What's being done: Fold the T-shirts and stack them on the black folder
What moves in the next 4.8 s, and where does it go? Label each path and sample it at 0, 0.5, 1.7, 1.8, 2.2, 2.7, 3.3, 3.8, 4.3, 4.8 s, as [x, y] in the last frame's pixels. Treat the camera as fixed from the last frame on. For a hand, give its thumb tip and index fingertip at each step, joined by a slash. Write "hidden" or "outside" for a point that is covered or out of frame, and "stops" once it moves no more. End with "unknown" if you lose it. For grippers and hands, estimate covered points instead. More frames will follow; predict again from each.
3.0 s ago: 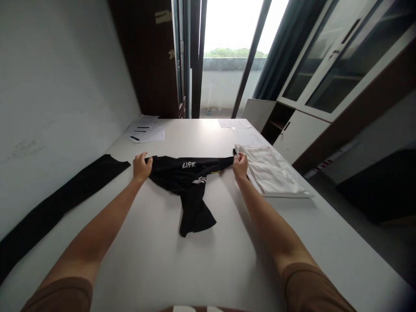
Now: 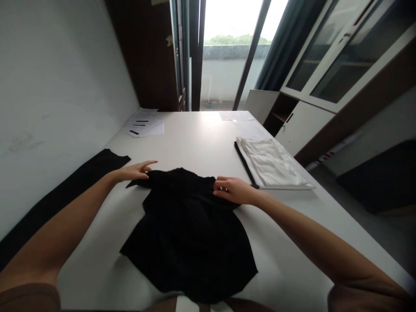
black printed T-shirt: [190, 230] [190, 230] [185, 200] [186, 201] [188, 198] [187, 197] [186, 195] [189, 200] stops
left hand: [150, 176]/[158, 164] [169, 180]/[171, 178] [185, 163]/[182, 155] [186, 162]/[182, 154] [187, 154]/[184, 148] [188, 149]/[188, 143] [243, 255]/[243, 248] [175, 161]/[178, 161] [170, 174]/[169, 167] [150, 153]/[144, 150]
right hand: [216, 192]/[215, 189] [217, 189]/[220, 186] [222, 155]/[225, 157] [223, 153]/[224, 154] [220, 141]/[222, 141] unknown

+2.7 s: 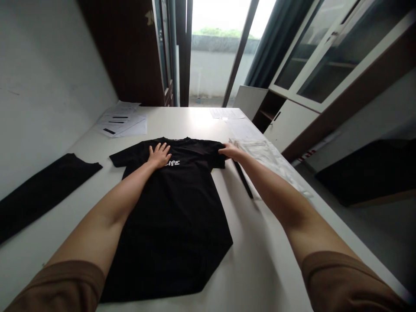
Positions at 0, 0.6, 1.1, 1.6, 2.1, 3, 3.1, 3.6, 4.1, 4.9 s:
black printed T-shirt: [173, 214] [170, 215] [173, 224] [175, 223] [174, 221] [173, 215] [169, 225] stops
left hand: [174, 154]/[173, 147] [244, 308]/[242, 293] [157, 172]/[160, 170] [151, 186]/[150, 176] [126, 159]/[118, 155] [131, 156]/[126, 149] [147, 178]/[149, 168] [155, 221]/[160, 202] [164, 165]/[160, 158] [160, 155]/[154, 149]

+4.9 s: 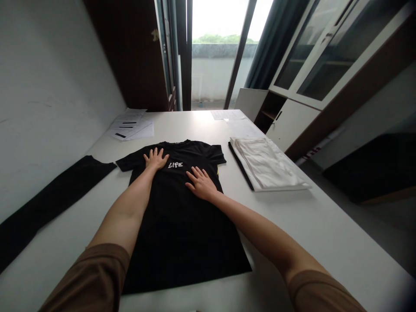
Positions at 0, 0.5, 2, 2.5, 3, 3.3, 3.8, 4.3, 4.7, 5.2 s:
left hand: [168, 154]/[162, 149] [171, 174]/[170, 165] [162, 173]/[157, 165] [165, 172]/[160, 163] [163, 169]/[159, 161] [189, 194]/[189, 178] [253, 305]/[262, 276] [253, 277]/[251, 276] [248, 266]/[245, 265] [241, 264]/[249, 261]
right hand: [186, 184]/[187, 172] [198, 226]/[190, 207] [194, 175]/[197, 164] [188, 168]/[191, 158] [209, 160]/[211, 153] [219, 154]/[224, 152] [223, 150]/[224, 150] [217, 153]/[221, 145] [217, 159]/[219, 150] [215, 149]/[228, 142]

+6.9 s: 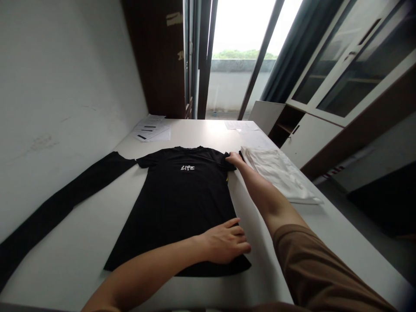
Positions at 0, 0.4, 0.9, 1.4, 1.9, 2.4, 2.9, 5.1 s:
black printed T-shirt: [182, 208] [182, 208] [176, 206] [174, 205] [174, 206] [172, 204] [172, 205] [174, 212]
left hand: [241, 251]/[244, 249] [237, 253]/[234, 254] [217, 256]/[214, 255] [201, 261]/[202, 261] [211, 260]/[212, 244] [212, 253]/[208, 253] [212, 257]/[218, 240] [153, 153]/[151, 153]
right hand: [227, 159]/[228, 158] [226, 152]/[227, 146] [197, 143]/[195, 143] [184, 150]/[182, 148] [196, 154]/[199, 149] [195, 146]/[194, 146] [192, 149]/[194, 145] [185, 163]/[185, 158]

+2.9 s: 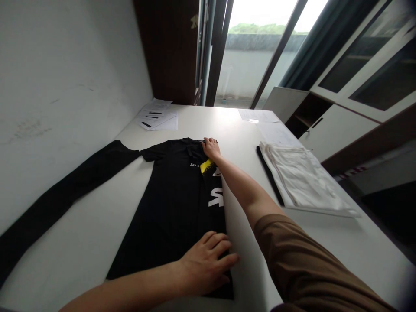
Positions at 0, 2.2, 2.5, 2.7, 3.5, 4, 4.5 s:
black printed T-shirt: [181, 208] [183, 214] [185, 215] [188, 215] [192, 220] [194, 219] [201, 218]
left hand: [230, 281]/[237, 259] [159, 146]/[157, 146] [168, 143]/[165, 143] [187, 150]/[187, 145] [156, 228]/[156, 219] [154, 250]/[157, 244] [209, 268]/[210, 257]
right hand: [203, 143]/[205, 138] [195, 159]/[195, 152] [198, 156]/[196, 154] [205, 148]/[201, 149] [197, 144]/[193, 144] [200, 141]/[195, 136] [209, 142]/[204, 137]

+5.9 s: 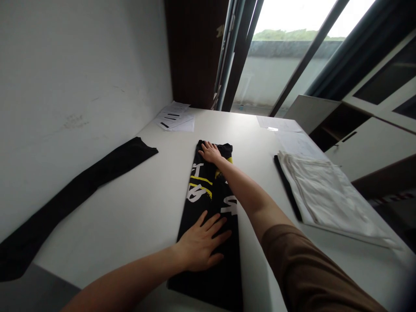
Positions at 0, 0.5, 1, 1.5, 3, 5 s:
black printed T-shirt: [210, 213] [210, 213] [210, 213] [210, 213] [210, 213] [215, 260]
right hand: [197, 151]/[199, 143] [216, 150]/[217, 144] [222, 156]/[223, 149] [198, 156]/[197, 150] [235, 179]/[232, 170] unknown

